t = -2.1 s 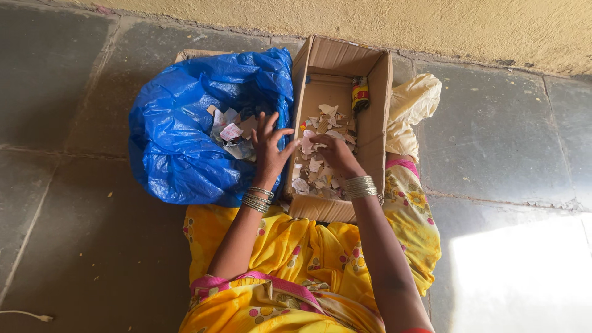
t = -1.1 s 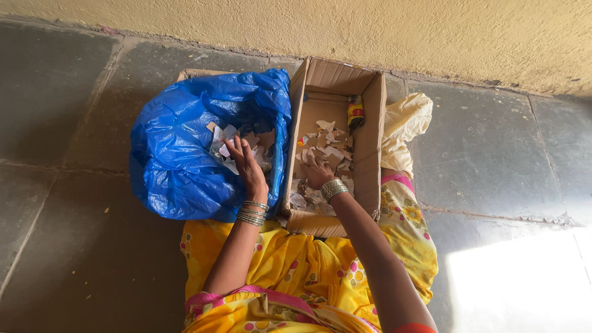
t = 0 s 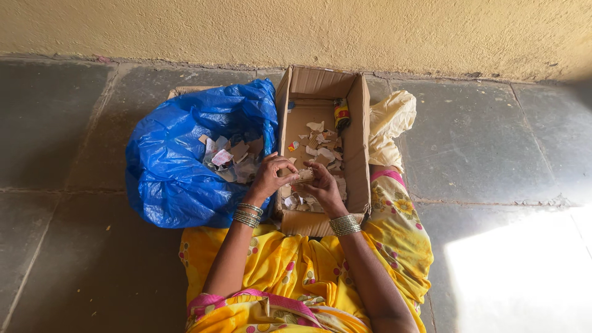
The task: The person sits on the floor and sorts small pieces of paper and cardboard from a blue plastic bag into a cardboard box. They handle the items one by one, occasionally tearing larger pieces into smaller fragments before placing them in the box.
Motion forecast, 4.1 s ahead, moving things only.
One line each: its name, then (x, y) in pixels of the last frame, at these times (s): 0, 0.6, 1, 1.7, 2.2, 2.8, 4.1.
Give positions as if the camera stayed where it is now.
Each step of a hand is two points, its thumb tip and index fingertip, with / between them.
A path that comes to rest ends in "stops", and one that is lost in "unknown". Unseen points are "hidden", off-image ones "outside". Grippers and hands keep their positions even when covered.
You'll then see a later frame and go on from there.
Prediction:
brown corrugated cardboard piece: (302, 175) (293, 167) (293, 166) (297, 153) (249, 137) (244, 144) hidden
red and white paper scrap: hidden (301, 184) (307, 176) (314, 171) (311, 170) (304, 175) (306, 186)
left hand: (299, 176)/(293, 173) (286, 159)/(284, 157) (286, 160)/(286, 158) (287, 163)/(287, 160) (256, 148)/(235, 136) (291, 163)/(289, 164) (252, 150)/(227, 140)
right hand: (300, 185)/(305, 165) (305, 183)/(305, 175) (311, 179)/(312, 173) (316, 174)/(316, 171) (313, 176)/(313, 171) (309, 181)/(309, 172) (317, 183)/(313, 176)

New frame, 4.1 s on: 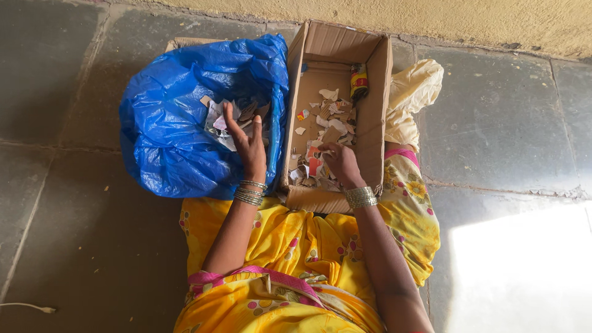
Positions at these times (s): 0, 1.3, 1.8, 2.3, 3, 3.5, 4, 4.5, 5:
red and white paper scrap: (314, 159) (305, 170) (305, 170) (305, 170) hidden hidden hidden hidden hidden
small yellow cardboard scrap: hidden hidden hidden (301, 140) (229, 108) (224, 113) stops
left hand: (258, 117)/(229, 103) (268, 121)/(263, 113) (271, 123)/(271, 120) (306, 146)/(302, 146) (258, 122)/(239, 109) (265, 122)/(251, 109) (266, 123)/(256, 111) stops
right hand: (326, 156)/(322, 148) (318, 182)/(316, 168) (313, 156)/(316, 155) (307, 139)/(304, 141) (306, 177)/(303, 178) (327, 156)/(318, 138) (325, 160)/(324, 158) (314, 192)/(319, 197) (333, 149)/(331, 145)

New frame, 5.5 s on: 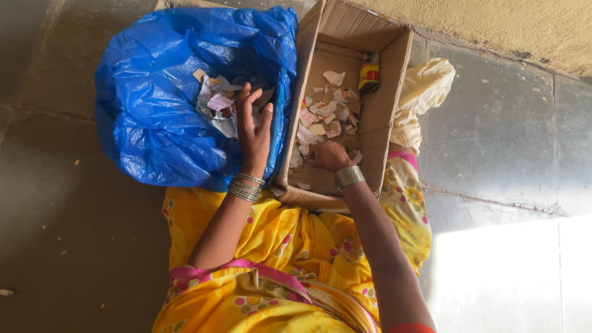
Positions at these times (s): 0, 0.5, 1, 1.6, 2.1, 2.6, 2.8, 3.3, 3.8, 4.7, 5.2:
pink printed paper scrap: hidden (318, 144) (288, 107) (252, 104) (216, 100) stops
left hand: (271, 106)/(262, 92) (295, 117)/(290, 110) (298, 121)/(291, 121) (261, 100)/(217, 80) (265, 102)/(242, 80) (268, 101)/(248, 82) (266, 102)/(248, 82) (268, 102)/(251, 83) stops
right hand: (311, 164)/(311, 155) (323, 130)/(324, 129) (330, 112)/(327, 109) (331, 150)/(330, 144) (338, 176)/(337, 165) (342, 134)/(342, 124) (331, 141)/(327, 130) (337, 153)/(334, 157) (343, 143)/(341, 142) (318, 144)/(317, 141) (313, 149)/(312, 140)

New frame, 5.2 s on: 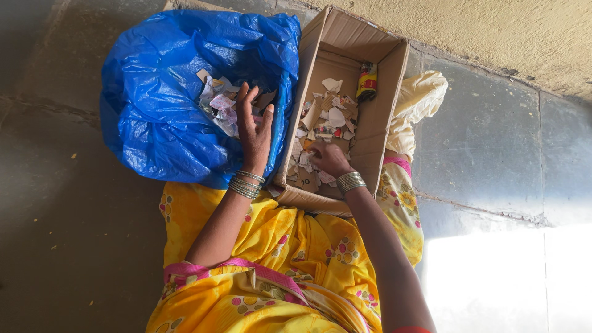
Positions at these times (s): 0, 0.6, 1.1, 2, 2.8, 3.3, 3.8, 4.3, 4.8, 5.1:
left hand: (272, 106)/(259, 89) (272, 106)/(259, 87) (272, 105)/(259, 87) (251, 100)/(251, 85) (256, 99)/(255, 84) (259, 102)/(260, 89) (263, 107)/(265, 98) (267, 107)/(268, 96) (269, 109)/(271, 98) (279, 110)/(279, 101)
right hand: (310, 156)/(310, 147) (313, 156)/(309, 148) (304, 168)/(311, 157) (268, 130)/(266, 103) (333, 127)/(341, 114) (332, 126)/(330, 123) (342, 125)/(337, 122) (331, 138)/(327, 122) (328, 134)/(326, 131) (326, 143)/(322, 134)

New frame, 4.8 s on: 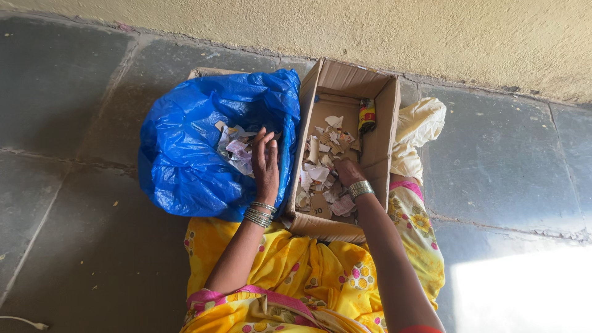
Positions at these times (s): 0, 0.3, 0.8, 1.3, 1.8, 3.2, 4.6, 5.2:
red and white paper scrap: hidden (337, 165) (340, 169) (332, 174) (337, 171) (335, 170) (308, 183) hidden
left hand: (273, 143)/(275, 135) (281, 143)/(282, 137) (314, 165)/(310, 163) (315, 165)/(310, 165) (312, 159)/(309, 159) (287, 141)/(276, 129) (280, 142)/(269, 128) (283, 146)/(276, 132)
right hand: (339, 166)/(337, 164) (335, 173)/(331, 165) (330, 174)/(329, 164) (325, 179)/(322, 170) (326, 178)/(325, 170) (336, 170)/(324, 167) (312, 191)/(308, 178) (334, 168)/(330, 160)

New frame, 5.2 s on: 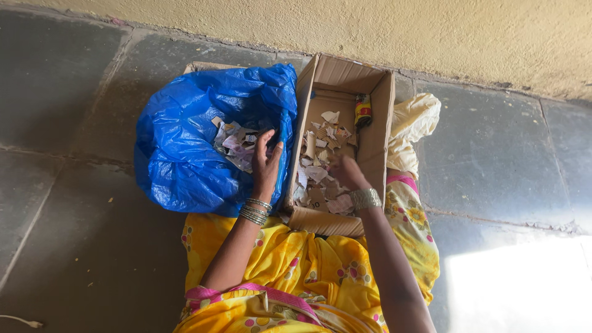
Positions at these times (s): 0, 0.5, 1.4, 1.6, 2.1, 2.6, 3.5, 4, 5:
bunch of orange and white paper scraps: hidden hidden hidden (332, 152) (317, 170) (313, 169) (315, 160) (250, 150) (250, 150)
left hand: (281, 144)/(274, 131) (279, 141)/(273, 128) (279, 143)/(272, 130) (279, 145)/(274, 131) (294, 145)/(291, 141) (311, 167)/(305, 166) (309, 153)/(303, 152) (287, 134)/(285, 127) (292, 139)/(290, 136)
right hand: (332, 167)/(328, 159) (346, 156)/(345, 151) (331, 139)/(342, 125) (329, 138)/(331, 127) (324, 166)/(322, 160) (321, 166)/(322, 158) (335, 164)/(334, 157) (342, 163)/(343, 149) (329, 174)/(326, 167)

